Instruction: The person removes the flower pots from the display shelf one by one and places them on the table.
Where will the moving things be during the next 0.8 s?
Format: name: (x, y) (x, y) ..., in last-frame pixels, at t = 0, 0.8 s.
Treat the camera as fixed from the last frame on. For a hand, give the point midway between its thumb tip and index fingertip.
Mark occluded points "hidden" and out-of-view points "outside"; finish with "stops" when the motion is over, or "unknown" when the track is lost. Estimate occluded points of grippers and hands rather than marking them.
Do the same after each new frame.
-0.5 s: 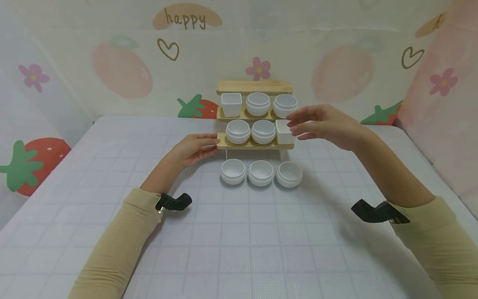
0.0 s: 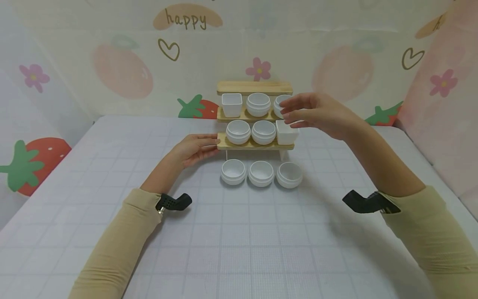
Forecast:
right hand: (276, 115) (266, 103)

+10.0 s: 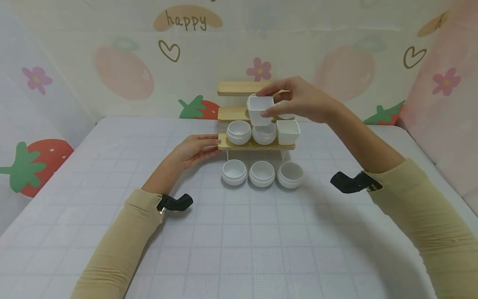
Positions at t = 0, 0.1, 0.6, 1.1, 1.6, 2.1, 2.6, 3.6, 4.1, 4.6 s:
white square flower pot: (261, 110) (262, 111) (273, 116) (282, 122) (292, 128) (301, 133) (308, 138) (320, 154) (321, 161) (320, 166)
right hand: (256, 110) (258, 110) (267, 115) (276, 121) (284, 127) (292, 132) (300, 137) (310, 153) (311, 159) (311, 164)

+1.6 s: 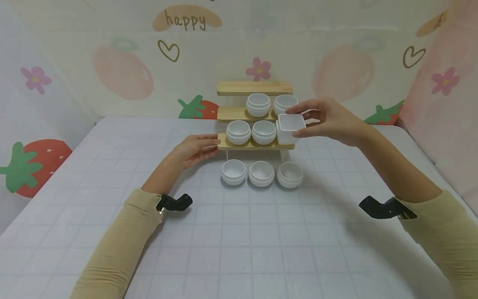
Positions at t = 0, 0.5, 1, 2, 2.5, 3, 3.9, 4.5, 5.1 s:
white square flower pot: (291, 128) (300, 133) (307, 138) (319, 154) (320, 161) (319, 166) (317, 172) (317, 174) (316, 176)
right hand: (284, 127) (292, 132) (299, 137) (310, 152) (310, 159) (310, 164) (308, 169) stops

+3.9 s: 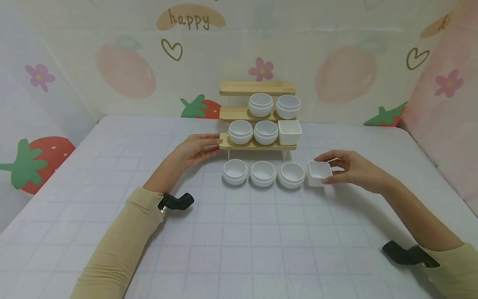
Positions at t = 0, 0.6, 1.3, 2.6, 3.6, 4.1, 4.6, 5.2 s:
right hand: (310, 170) (309, 172) (309, 173) (313, 166) (315, 152) (312, 143) (308, 132) (303, 122)

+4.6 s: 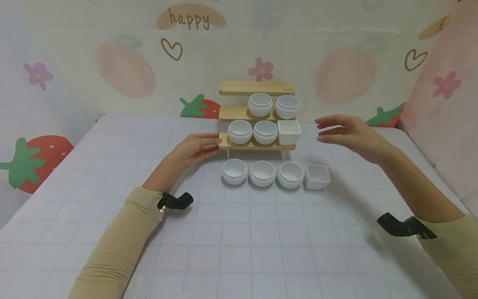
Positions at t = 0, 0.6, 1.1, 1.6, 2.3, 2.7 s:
right hand: (308, 132) (303, 122) (298, 114) (290, 106) (278, 102) (274, 98)

